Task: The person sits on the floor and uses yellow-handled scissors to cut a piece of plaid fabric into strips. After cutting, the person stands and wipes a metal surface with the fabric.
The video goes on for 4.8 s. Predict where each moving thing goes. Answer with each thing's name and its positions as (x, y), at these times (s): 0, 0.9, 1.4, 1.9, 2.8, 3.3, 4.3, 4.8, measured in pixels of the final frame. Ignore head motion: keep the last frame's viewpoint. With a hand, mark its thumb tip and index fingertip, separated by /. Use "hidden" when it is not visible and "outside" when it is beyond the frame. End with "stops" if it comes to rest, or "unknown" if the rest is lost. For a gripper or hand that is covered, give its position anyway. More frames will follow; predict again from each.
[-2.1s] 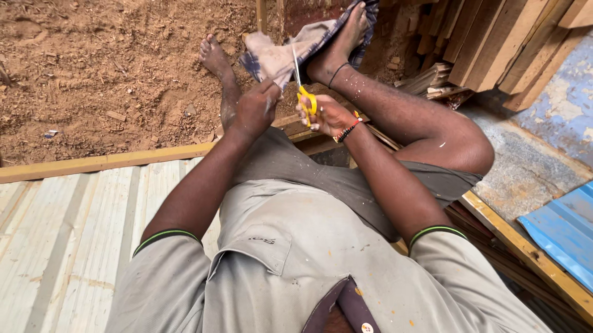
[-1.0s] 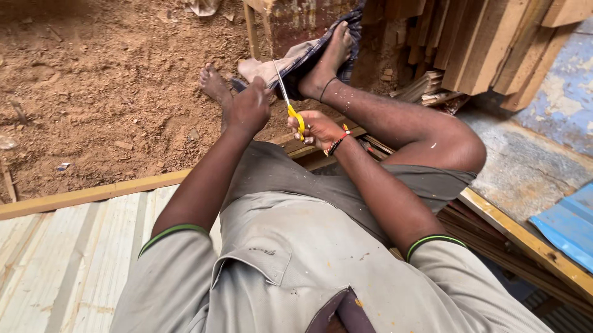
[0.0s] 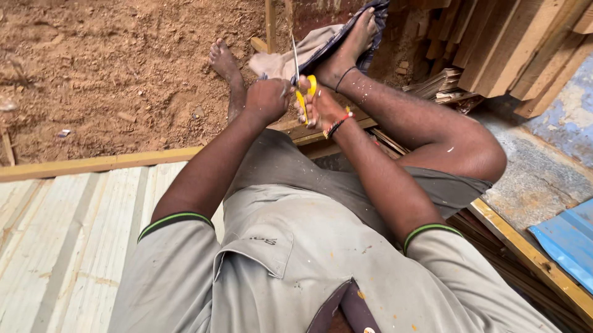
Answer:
yellow-handled scissors: (299, 83) (309, 97) (309, 94) (308, 104) (379, 106) (405, 88) (358, 52) (355, 59)
purple plaid cloth: (313, 50) (317, 48) (317, 39) (311, 50) (323, 47) (338, 60) (344, 49) (337, 53)
left hand: (287, 89)/(286, 91) (295, 87)/(291, 90) (289, 86)/(284, 88) (286, 90)/(285, 88) (264, 69)/(261, 70) (303, 94)/(297, 107) (304, 44)/(315, 45) (278, 43)/(289, 45)
right hand: (303, 78)/(294, 93) (307, 113)/(310, 118) (310, 110)/(310, 115) (310, 123)/(311, 122) (364, 130)/(360, 125) (395, 114)/(378, 109) (354, 47)/(328, 51) (352, 60)/(338, 64)

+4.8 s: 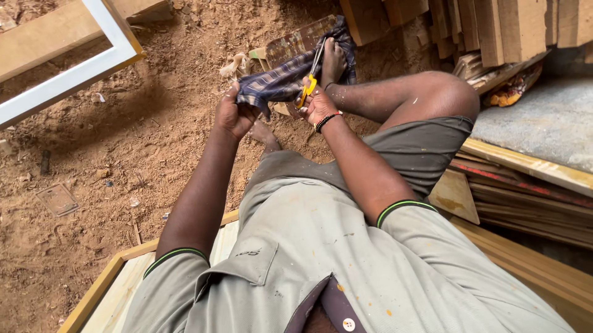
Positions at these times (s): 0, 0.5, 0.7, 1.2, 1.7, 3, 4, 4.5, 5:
yellow-handled scissors: (311, 76) (315, 82) (314, 80) (305, 85) (295, 64) (292, 50) (267, 123) (265, 124) (263, 127)
purple plaid cloth: (289, 76) (292, 88) (298, 80) (300, 76) (289, 80) (282, 87) (273, 81) (263, 91) (288, 85)
left hand: (235, 83)/(249, 83) (251, 92)/(232, 91) (280, 116)/(260, 105) (283, 99)/(286, 100) (268, 125)/(271, 132) (235, 150)/(233, 149) (212, 126)/(213, 120) (231, 151)/(236, 142) (260, 126)/(255, 122)
right hand: (306, 77)/(303, 85) (304, 95)/(305, 97) (304, 94)/(304, 97) (297, 102)/(299, 103) (286, 77)/(290, 85) (290, 68)/(293, 77) (271, 123)/(274, 145) (269, 120)/(272, 136) (267, 123)/(271, 139)

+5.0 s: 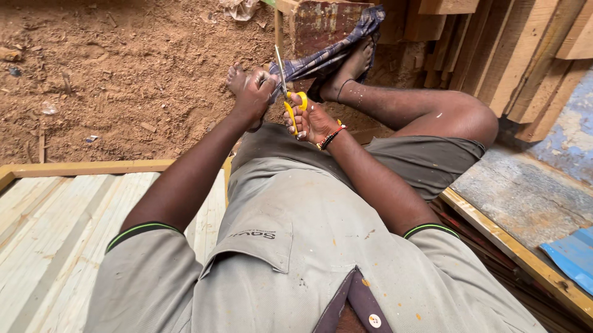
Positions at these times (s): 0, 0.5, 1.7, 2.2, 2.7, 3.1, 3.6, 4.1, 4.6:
yellow-handled scissors: (285, 94) (282, 102) (291, 110) (286, 102) (321, 147) (302, 111) (309, 109) (319, 96) (315, 100)
purple plaid cloth: (321, 58) (313, 62) (314, 66) (316, 62) (326, 62) (324, 62) (321, 57) (319, 63) (314, 69)
left hand: (273, 89)/(267, 81) (265, 103)/(257, 105) (274, 106)/(270, 101) (276, 112)/(276, 108) (288, 103)/(292, 102) (274, 108)/(267, 106) (275, 96)/(264, 80) (273, 96)/(267, 96) (274, 100)/(274, 103)
right hand: (294, 93)/(287, 110) (285, 109)/(282, 119) (296, 120)/(290, 129) (287, 100)/(274, 113) (326, 169)/(321, 172) (304, 122)/(299, 130) (308, 117)/(305, 130) (317, 105)/(311, 114) (305, 112)/(305, 117)

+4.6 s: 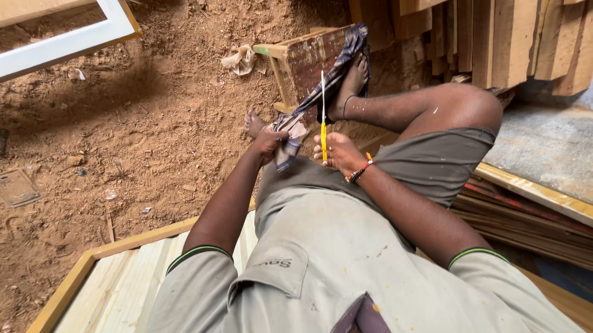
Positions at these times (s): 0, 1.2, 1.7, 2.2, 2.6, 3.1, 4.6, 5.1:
yellow-handled scissors: (323, 122) (323, 117) (340, 66) (388, 46) (398, 16) (353, 43) (311, 135) (297, 119)
purple plaid cloth: (317, 93) (312, 82) (357, 37) (372, 32) (314, 96) (299, 99) (319, 71) (317, 80)
left hand: (288, 131)/(289, 134) (302, 120)/(298, 131) (320, 122)/(322, 120) (325, 106)/(325, 113) (284, 140)/(290, 149) (271, 129)/(280, 135) (260, 119)/(258, 119) (278, 134)/(272, 132)
right hand: (317, 135)/(318, 140) (318, 138)/(316, 140) (337, 93)/(324, 94) (388, 64)/(366, 68) (388, 43)/(368, 43) (347, 50)/(334, 63) (318, 144)/(320, 158) (301, 124)/(303, 136)

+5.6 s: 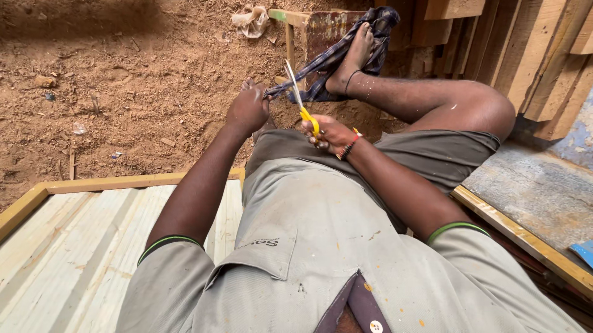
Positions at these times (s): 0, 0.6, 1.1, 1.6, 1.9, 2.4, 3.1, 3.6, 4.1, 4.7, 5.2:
yellow-handled scissors: (302, 108) (297, 88) (300, 116) (286, 86) (300, 101) (288, 70) (356, 132) (334, 110) (352, 91) (360, 87) (360, 94)
purple plaid cloth: (328, 57) (329, 48) (325, 60) (323, 52) (321, 60) (325, 48) (339, 46) (333, 63) (339, 67) (338, 62) (340, 67)
left hand: (263, 99)/(262, 96) (264, 92)/(258, 92) (272, 103)/(265, 102) (276, 111)/(271, 107) (270, 103)/(270, 103) (278, 102)/(274, 103) (315, 73)/(322, 66) (288, 100)/(282, 104) (309, 104)/(306, 111) (283, 92)/(288, 101) (273, 74)/(273, 84)
right hand: (305, 123)/(304, 125) (301, 100)/(299, 109) (308, 136)/(303, 136) (297, 86)/(289, 104) (306, 113)/(302, 118) (298, 69)/(287, 88) (367, 145)/(359, 146) (326, 143)/(331, 138) (343, 109)/(336, 114) (347, 110)/(343, 107) (347, 111)/(342, 113)

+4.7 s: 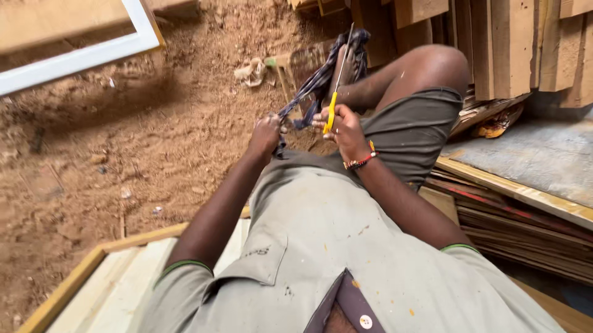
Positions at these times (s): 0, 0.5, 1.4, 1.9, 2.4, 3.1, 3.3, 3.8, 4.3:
yellow-handled scissors: (335, 93) (337, 98) (352, 117) (334, 121) (295, 80) (332, 88) (324, 126) (305, 130) (300, 130)
purple plaid cloth: (317, 80) (316, 82) (336, 108) (317, 103) (307, 121) (322, 85) (318, 81) (307, 92) (305, 93)
left hand: (276, 116)/(283, 123) (260, 100)/(264, 110) (329, 111)/(322, 112) (305, 118)/(305, 118) (300, 122)/(301, 124) (291, 132)/(291, 133) (282, 125)/(283, 127) (286, 138)/(288, 134) (288, 140)/(290, 138)
right hand: (327, 114)/(326, 114) (328, 115)/(327, 119) (343, 131)/(341, 134) (327, 142)/(328, 141) (301, 99)/(306, 86) (336, 106)/(344, 111) (334, 129)/(334, 147) (313, 128)/(313, 148) (303, 133)/(304, 149)

